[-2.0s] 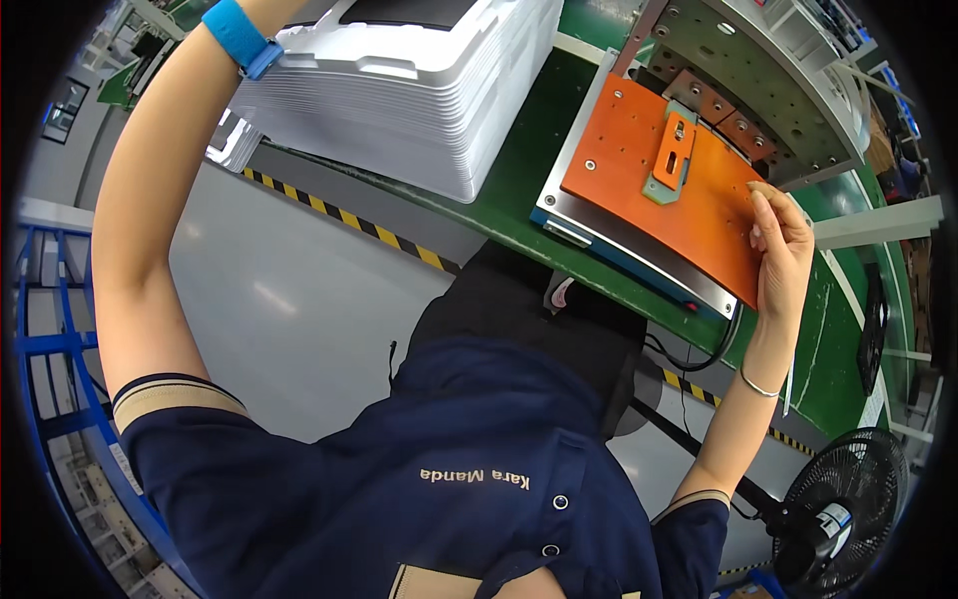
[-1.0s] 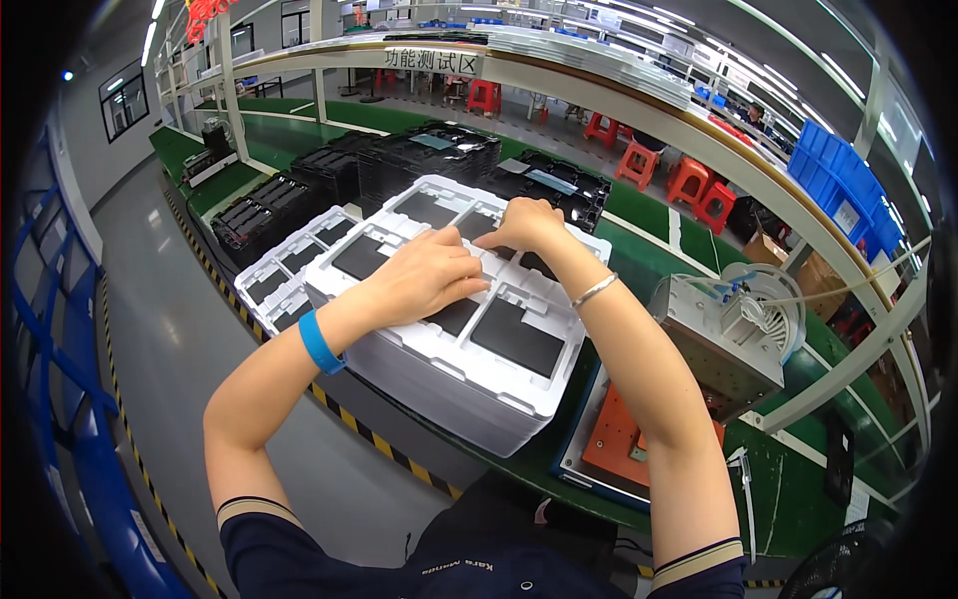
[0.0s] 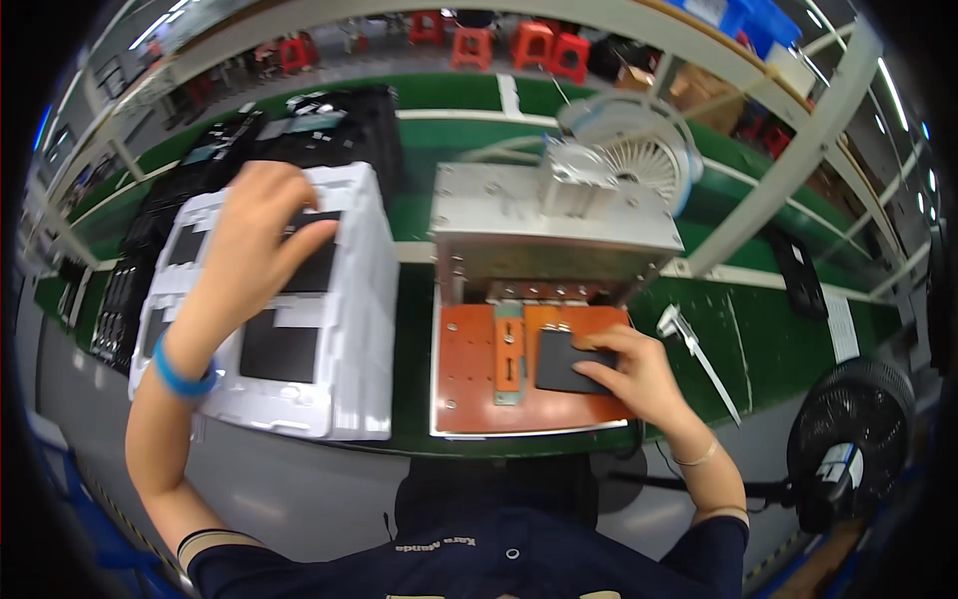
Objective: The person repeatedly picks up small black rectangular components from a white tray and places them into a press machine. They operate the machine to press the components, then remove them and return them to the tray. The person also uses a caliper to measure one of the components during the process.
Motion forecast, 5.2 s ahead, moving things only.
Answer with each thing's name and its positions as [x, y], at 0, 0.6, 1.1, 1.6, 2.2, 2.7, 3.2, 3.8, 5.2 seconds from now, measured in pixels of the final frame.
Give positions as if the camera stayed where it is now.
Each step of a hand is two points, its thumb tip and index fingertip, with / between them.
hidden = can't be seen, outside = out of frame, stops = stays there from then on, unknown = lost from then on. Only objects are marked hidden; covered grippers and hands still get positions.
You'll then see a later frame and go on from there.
black L-shaped component: [569, 364] [545, 372] [541, 371] [549, 347] [550, 344] [549, 345] [563, 342] [209, 318] [237, 233]
black L-shaped component: [307, 255] [298, 261] [298, 261] [298, 261] [298, 261] [298, 261] [298, 261] [298, 261] [550, 376]
left hand: [330, 228]/[304, 209] [540, 462]/[542, 396] [538, 464]/[541, 400] [548, 458]/[542, 373] [548, 442]/[544, 370] [545, 442]/[542, 372] [542, 428]/[546, 358] [181, 313]/[136, 267] [535, 454]/[537, 389]
right hand: [584, 371]/[583, 347] [559, 366]/[548, 342] [553, 366]/[539, 334] [567, 385]/[572, 353] [566, 381]/[571, 351] [565, 381]/[572, 354] [575, 374]/[579, 342] [412, 329]/[404, 274] [560, 365]/[549, 345]

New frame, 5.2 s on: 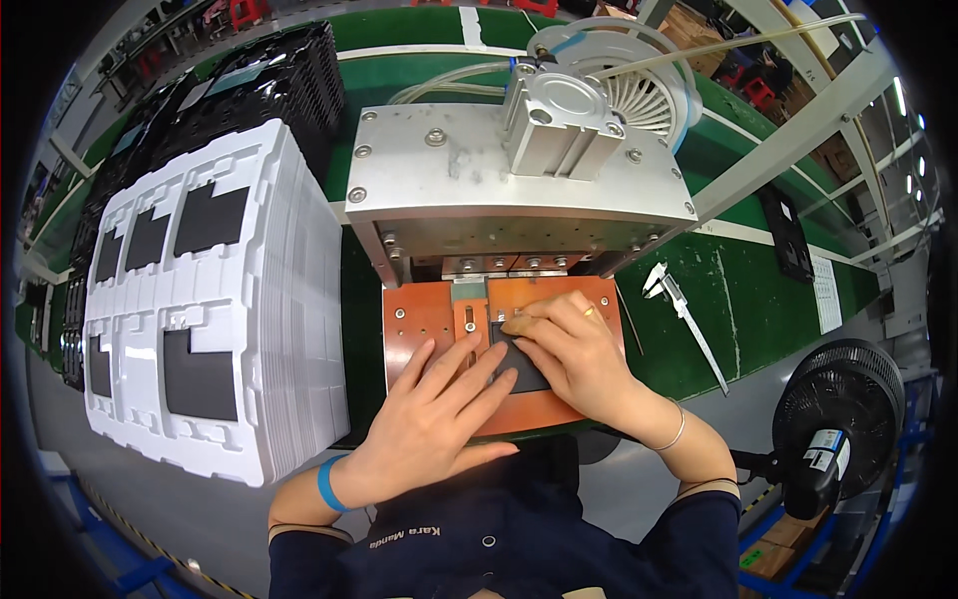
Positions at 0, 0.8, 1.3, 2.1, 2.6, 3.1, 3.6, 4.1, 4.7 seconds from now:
black L-shaped component: [519, 364] [522, 356] [519, 317] [527, 343] [530, 355] [528, 348] [518, 327] [541, 329] [552, 384]
left hand: [507, 450]/[504, 378] [504, 444]/[502, 380] [521, 419]/[504, 337] [517, 435]/[505, 355] [516, 440]/[506, 359] [517, 425]/[504, 353] [513, 424]/[505, 350] [504, 399]/[505, 340] [518, 397]/[505, 383]
right hand: [531, 347]/[516, 325] [534, 342]/[531, 305] [538, 357]/[543, 323] [539, 370]/[544, 335] [538, 377]/[545, 338] [538, 372]/[545, 338] [537, 365]/[545, 335] [553, 351]/[563, 318] [572, 385]/[594, 363]

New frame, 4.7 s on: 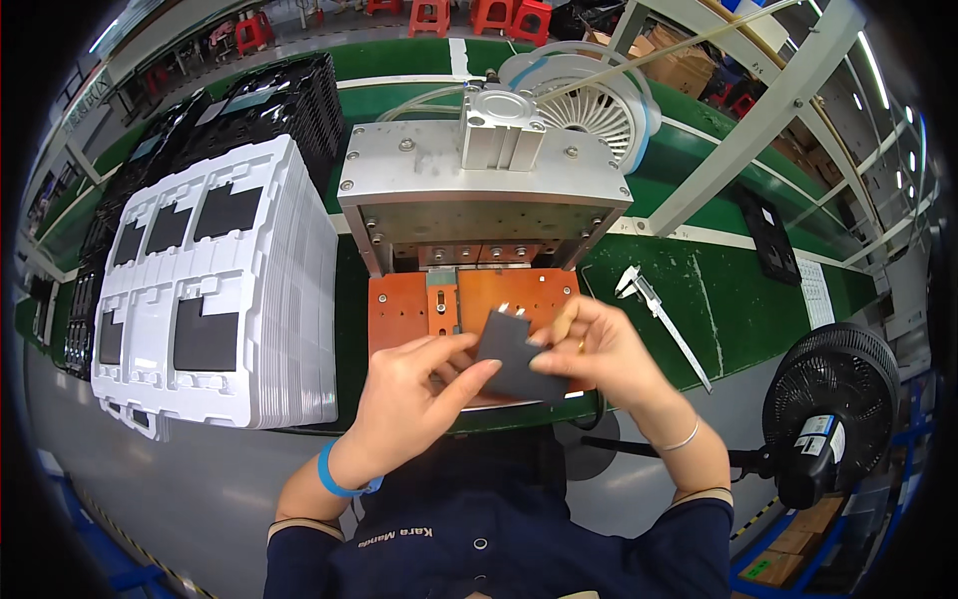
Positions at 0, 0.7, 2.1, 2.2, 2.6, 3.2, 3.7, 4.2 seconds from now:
black L-shaped component: [516, 359] [249, 450] [146, 343] stops
black L-shaped component: [205, 337] [205, 337] [433, 317] [524, 318] [501, 341] [485, 348] [495, 344] [485, 306]
black L-shaped component: [111, 338] [111, 338] [132, 338] [134, 335] [133, 263] [161, 271] stops
left hand: [485, 371]/[474, 360] [232, 445]/[215, 445] [122, 306]/[120, 312] [129, 294]/[122, 310] [131, 201]/[122, 225] [430, 504]/[422, 462] [487, 458]/[481, 375] [491, 412]/[485, 330]
right hand: [537, 363]/[558, 342] [550, 298]/[547, 276] [462, 335]/[466, 282] [547, 336]/[545, 300] [514, 329]/[514, 310] [498, 333]/[478, 305] [517, 388]/[516, 341] [506, 346]/[510, 310]

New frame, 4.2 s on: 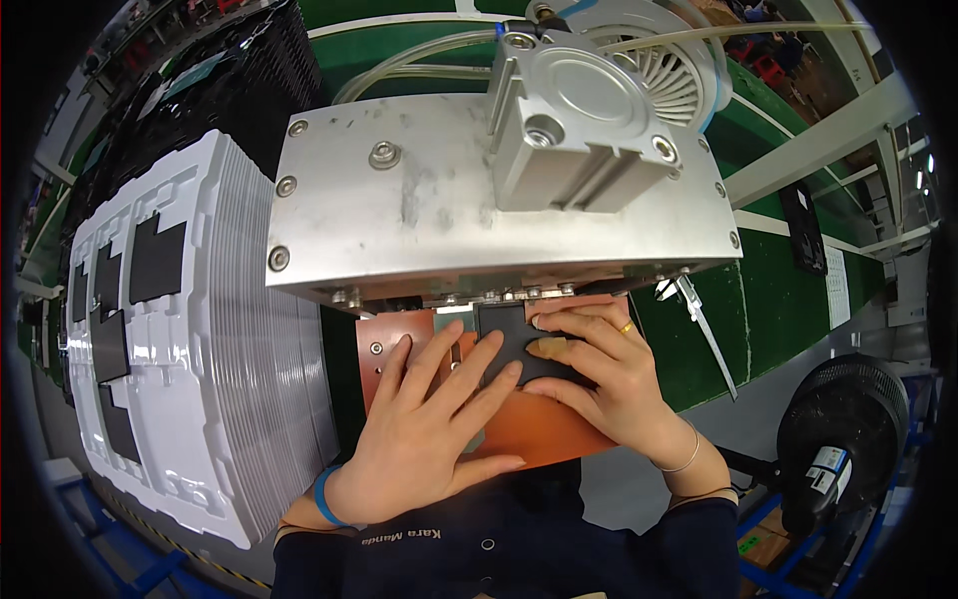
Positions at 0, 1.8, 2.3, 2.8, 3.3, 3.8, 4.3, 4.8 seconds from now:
black L-shaped component: [512, 346] [510, 344] [453, 530] [102, 377] [96, 409] [89, 413] stops
black L-shaped component: [109, 344] [109, 344] [109, 344] [106, 345] [93, 380] [541, 384] [510, 395] [509, 397]
left hand: [516, 464]/[509, 370] [508, 453]/[509, 374] [448, 538]/[406, 493] [81, 378]/[64, 368] [83, 411]/[76, 380] [413, 555]/[408, 538] [509, 484]/[512, 421] [507, 486]/[512, 425]
right hand: [534, 388]/[542, 347] [536, 387]/[543, 358] [491, 531]/[506, 501] [133, 366]/[113, 326] [91, 344]/[75, 337] [571, 377]/[571, 355] [531, 381]/[512, 351] [527, 375]/[510, 344]

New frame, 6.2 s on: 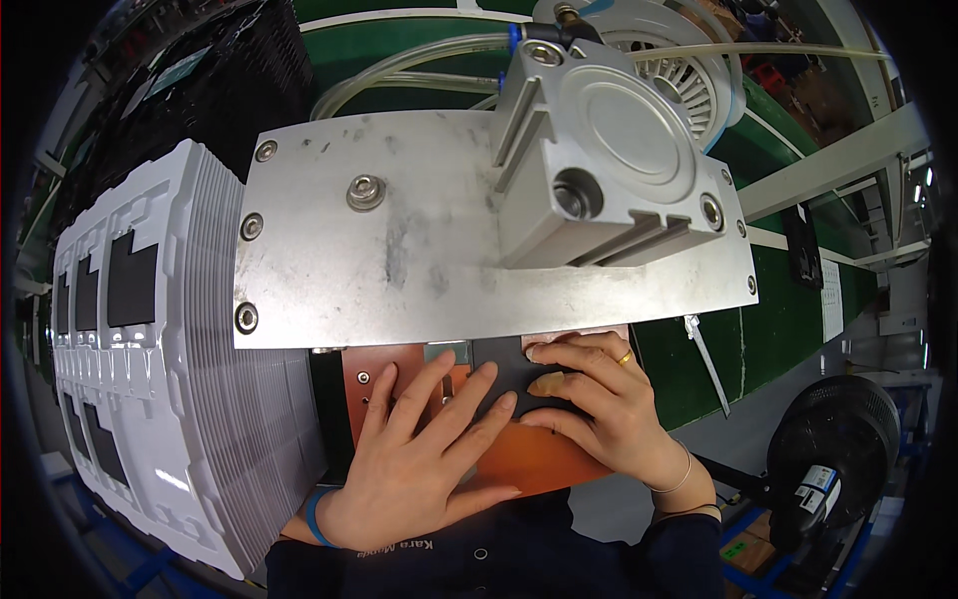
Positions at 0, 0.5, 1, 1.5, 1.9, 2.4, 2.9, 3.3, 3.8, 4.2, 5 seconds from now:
black L-shaped component: [87, 294] [87, 294] [87, 294] [87, 294] [87, 294] [87, 294] [87, 294] [87, 294] [87, 294] [87, 294] [40, 282]
black L-shaped component: [103, 446] [103, 446] [103, 446] [103, 446] [103, 446] [103, 446] [103, 446] [103, 446] [103, 446] [103, 446] [81, 423]
black L-shaped component: [75, 427] [75, 427] [75, 427] [75, 427] [75, 427] [75, 427] [75, 427] [75, 427] [75, 427] [75, 427] [62, 455]
black L-shaped component: [506, 374] [506, 370] [509, 375] [551, 394] [597, 415] [544, 492] [426, 561] [147, 463] [141, 504] [149, 479] [160, 307]
black L-shaped component: [132, 282] [132, 282] [132, 282] [132, 282] [132, 282] [132, 282] [132, 282] [132, 282] [132, 282] [132, 282] [39, 302]
white plastic six-pocket tray: [108, 359] [108, 359] [108, 359] [108, 359] [108, 359] [108, 359] [108, 359] [108, 359] [108, 359] [134, 316] [69, 340]
left hand: [509, 495]/[504, 407] [508, 488]/[503, 406] [507, 483]/[504, 403] [499, 494]/[514, 447] [497, 519]/[508, 491] [525, 488]/[502, 484] [425, 565]/[386, 564] [132, 474]/[128, 456] [60, 405]/[60, 407] [66, 367]/[74, 370] unknown
right hand: [530, 419]/[539, 388] [529, 418]/[546, 391] [530, 417]/[548, 393] [561, 400]/[579, 370] [609, 391]/[638, 368] [581, 435]/[587, 418] [585, 347]/[596, 305] [494, 436]/[477, 425] [245, 567]/[168, 509] [258, 549]/[184, 482] [282, 512]/[213, 486]

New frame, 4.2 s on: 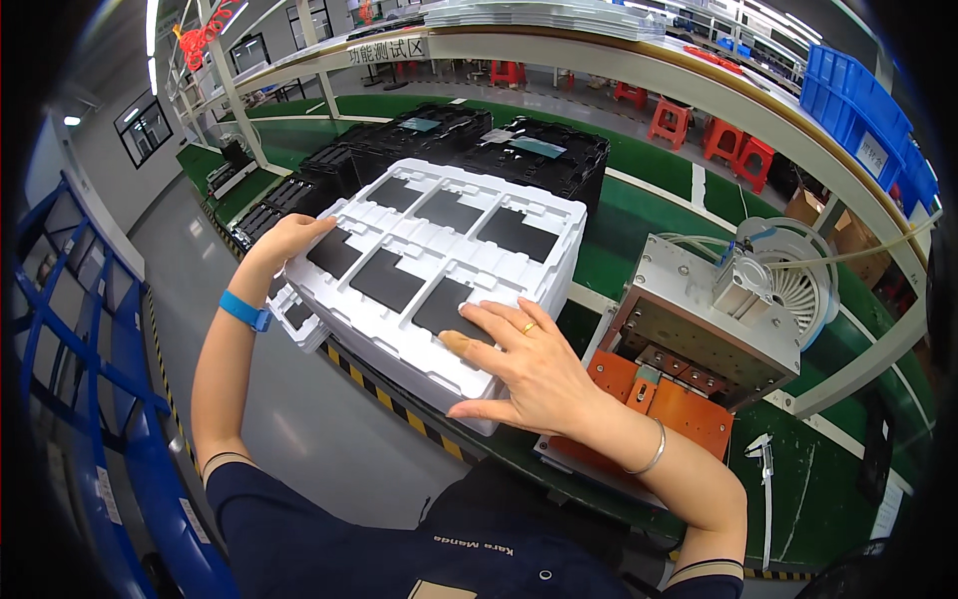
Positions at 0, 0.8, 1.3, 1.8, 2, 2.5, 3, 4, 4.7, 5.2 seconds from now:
black L-shaped component: [449, 210] [381, 160] [317, 190] [346, 221] [354, 218] [342, 222] [342, 222] hidden hidden hidden
black L-shaped component: [386, 280] [348, 251] [308, 238] [314, 250] [321, 246] [320, 260] [319, 279] hidden hidden hidden
black L-shaped component: [334, 253] [275, 243] [271, 277] [286, 280] [291, 275] [294, 290] [299, 311] hidden hidden hidden
black L-shaped component: [448, 310] [445, 264] [349, 203] hidden hidden hidden hidden hidden hidden hidden
black L-shaped component: [518, 234] [452, 174] hidden hidden hidden hidden hidden hidden hidden hidden
white plastic six-pocket tray: [422, 252] [370, 211] [298, 224] [310, 250] [315, 246] [303, 262] [303, 262] hidden hidden hidden
black L-shaped component: hidden [531, 235] [531, 235] [531, 235] [531, 235] [538, 230] [608, 273] [659, 440] [649, 444] [668, 410]
black L-shaped component: hidden hidden [382, 200] [382, 200] [382, 200] [418, 203] [430, 179] [466, 237] stops
left hand: [333, 220]/[322, 229] [276, 185]/[293, 188] [242, 266]/[251, 262] [295, 298]/[268, 301] [290, 296]/[266, 296] [454, 190]/[449, 184] [488, 147]/[462, 152] [606, 502]/[633, 459] [598, 511]/[630, 461] [621, 492]/[649, 431]
right hand: [452, 413]/[454, 338] [485, 410]/[486, 351] [485, 404]/[485, 344] [483, 416]/[485, 351] [496, 386]/[508, 315] [540, 253]/[578, 231] [634, 295]/[642, 270] [668, 434]/[668, 420] [658, 451]/[665, 422] [664, 448]/[678, 425]

